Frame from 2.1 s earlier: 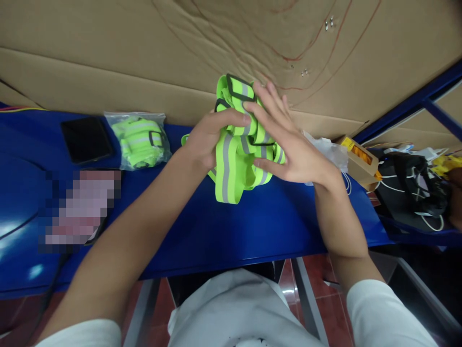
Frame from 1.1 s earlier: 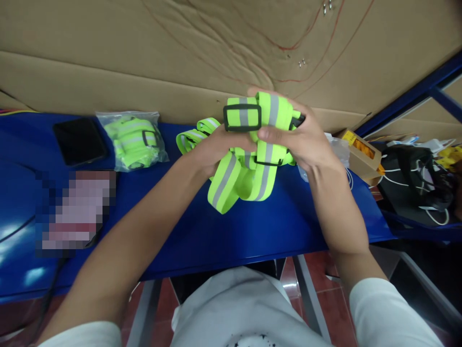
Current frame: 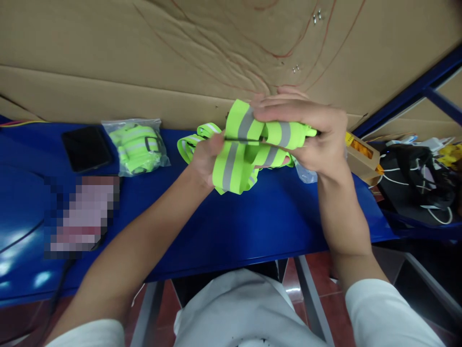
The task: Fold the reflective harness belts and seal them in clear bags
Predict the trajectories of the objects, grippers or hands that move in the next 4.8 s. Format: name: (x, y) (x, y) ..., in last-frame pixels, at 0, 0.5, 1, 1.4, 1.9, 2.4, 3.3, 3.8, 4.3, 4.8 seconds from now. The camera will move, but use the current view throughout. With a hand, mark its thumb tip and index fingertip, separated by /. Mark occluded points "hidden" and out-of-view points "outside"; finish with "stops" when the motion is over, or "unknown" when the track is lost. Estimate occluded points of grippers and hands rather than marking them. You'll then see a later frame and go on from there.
neon green reflective harness belt: (256, 143) (245, 137) (242, 144) (240, 175) (227, 174) (241, 179) (246, 198) (240, 189) (231, 178) (233, 178)
clear zip bag: hidden hidden (313, 152) (313, 152) (311, 153) (311, 113) (241, 154) (227, 140) (201, 139) (206, 146)
left hand: (247, 136)/(258, 136) (253, 125)/(250, 91) (254, 144)/(245, 92) (257, 192)/(247, 169) (241, 183)/(231, 157) (250, 198)/(246, 174) (250, 215)/(255, 189) (247, 202)/(246, 178) (243, 192)/(240, 171) (253, 191)/(243, 174)
right hand: (267, 141)/(250, 124) (269, 117)/(252, 95) (244, 138)/(238, 125) (253, 181)/(241, 157) (305, 145)/(307, 146) (302, 143)/(302, 143) (254, 181)/(247, 177) (263, 183)/(245, 175) (250, 182)/(248, 162) (244, 179)/(246, 165)

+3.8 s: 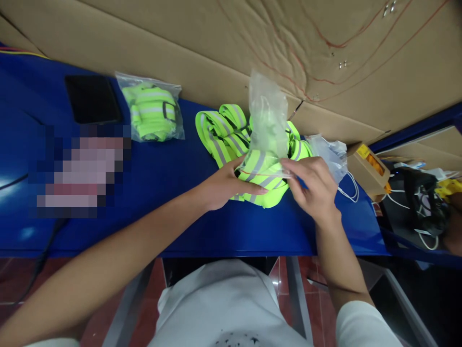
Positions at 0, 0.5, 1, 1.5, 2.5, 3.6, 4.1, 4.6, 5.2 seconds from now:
neon green reflective harness belt: (263, 179) (257, 166) (256, 167) (260, 172) (259, 170) (252, 162) (248, 167) (249, 163) (258, 160)
clear zip bag: (267, 123) (240, 116) (240, 126) (248, 150) (270, 137) (255, 128) (259, 136) (270, 130) (269, 98)
left hand: (271, 195)/(269, 169) (270, 183)/(266, 161) (276, 184)/(266, 164) (273, 187)/(268, 162) (271, 179)/(267, 161) (271, 179)/(265, 160) (267, 171)/(260, 155) (264, 168)/(261, 162) (253, 144)/(261, 144)
right hand: (288, 178)/(280, 166) (279, 174)/(276, 153) (266, 170)/(269, 157) (283, 160)/(282, 168) (285, 173)/(283, 164) (273, 167)/(272, 161) (272, 168)/(276, 159) (277, 177)/(271, 173) (269, 166)/(287, 169)

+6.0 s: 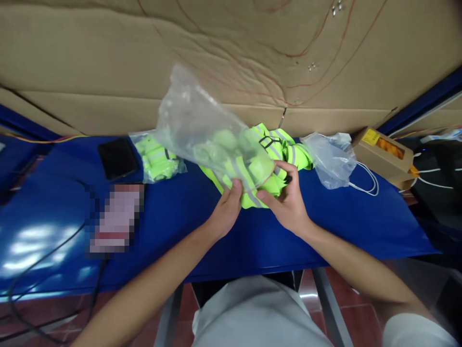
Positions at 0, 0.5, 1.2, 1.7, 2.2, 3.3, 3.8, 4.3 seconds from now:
neon green reflective harness belt: (249, 178) (256, 184) (247, 191) (254, 210) (236, 195) (237, 193) (243, 190) (258, 195)
clear zip bag: (211, 130) (203, 166) (219, 170) (233, 184) (189, 161) (220, 165) (226, 168) (236, 170)
left hand: (238, 177)/(250, 167) (249, 197)/(247, 165) (246, 201)/(260, 183) (255, 218)/(276, 205) unknown
right hand: (260, 192)/(274, 166) (258, 201)/(256, 200) (258, 203)/(255, 187) unknown

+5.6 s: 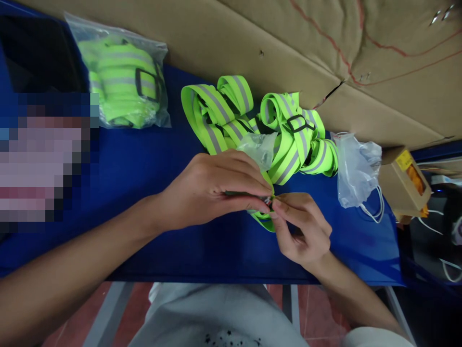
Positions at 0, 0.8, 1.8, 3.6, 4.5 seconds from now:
neon green reflective harness belt: (263, 200) (272, 177) (284, 182) (279, 216) (269, 186)
clear zip bag: (256, 159) (245, 124) (281, 143) (297, 218) (282, 187)
left hand: (272, 210)/(278, 207) (272, 207)/(268, 181) (287, 185)/(275, 152) (260, 240)/(305, 199) (273, 210)/(277, 165)
right hand: (274, 212)/(272, 207) (293, 200)/(282, 191) (289, 207)/(303, 183) unknown

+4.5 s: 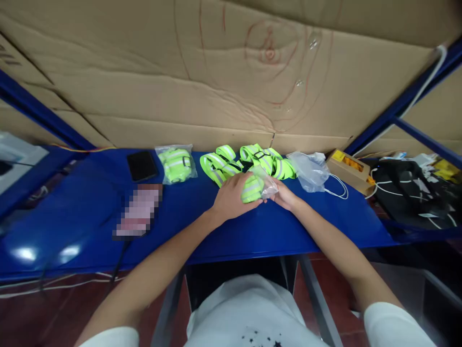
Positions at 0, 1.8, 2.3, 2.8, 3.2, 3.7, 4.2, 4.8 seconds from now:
neon green reflective harness belt: (253, 188) (252, 198) (249, 191) (249, 195) (254, 214) (257, 217) (256, 239) (254, 242)
clear zip bag: (260, 186) (258, 196) (252, 188) (253, 192) (254, 211) (256, 215) (259, 235) (256, 238)
left hand: (260, 200)/(252, 175) (253, 211)/(248, 187) (259, 206)/(246, 176) (253, 193)/(248, 175) (254, 189)/(249, 180) (252, 186)/(256, 189) (267, 206)/(268, 213) (268, 209)/(266, 217)
right hand: (264, 181)/(260, 182) (272, 189)/(257, 199) (269, 191)/(256, 181) (263, 195)/(257, 176) (263, 187)/(257, 182) (273, 186)/(270, 192) (268, 208)/(264, 206) (266, 201)/(260, 206)

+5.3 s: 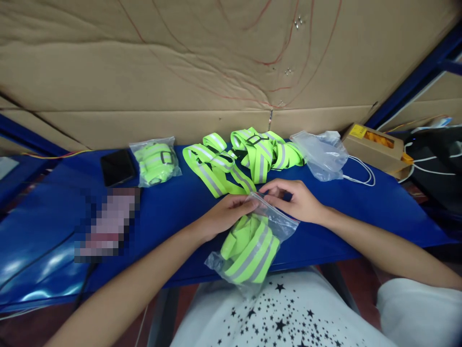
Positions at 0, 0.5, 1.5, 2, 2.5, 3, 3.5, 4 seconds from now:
neon green reflective harness belt: (250, 249) (244, 217) (242, 230) (235, 255) (236, 257) (238, 228) (232, 218) (236, 226)
clear zip bag: (253, 243) (244, 213) (242, 226) (243, 250) (243, 252) (238, 224) (233, 212) (237, 221)
left hand: (264, 203)/(266, 211) (242, 177)/(246, 181) (248, 180)/(252, 183) (265, 211)/(267, 220) (269, 220)/(267, 225) (246, 183)/(250, 187) (233, 168)/(238, 178) (240, 175)/(247, 184)
right hand: (264, 199)/(259, 195) (270, 185)/(269, 183) (265, 203)/(265, 199) (260, 210)/(257, 200) (260, 207)/(260, 208) (262, 202)/(271, 207) (268, 191)/(272, 199) (271, 198)/(275, 201)

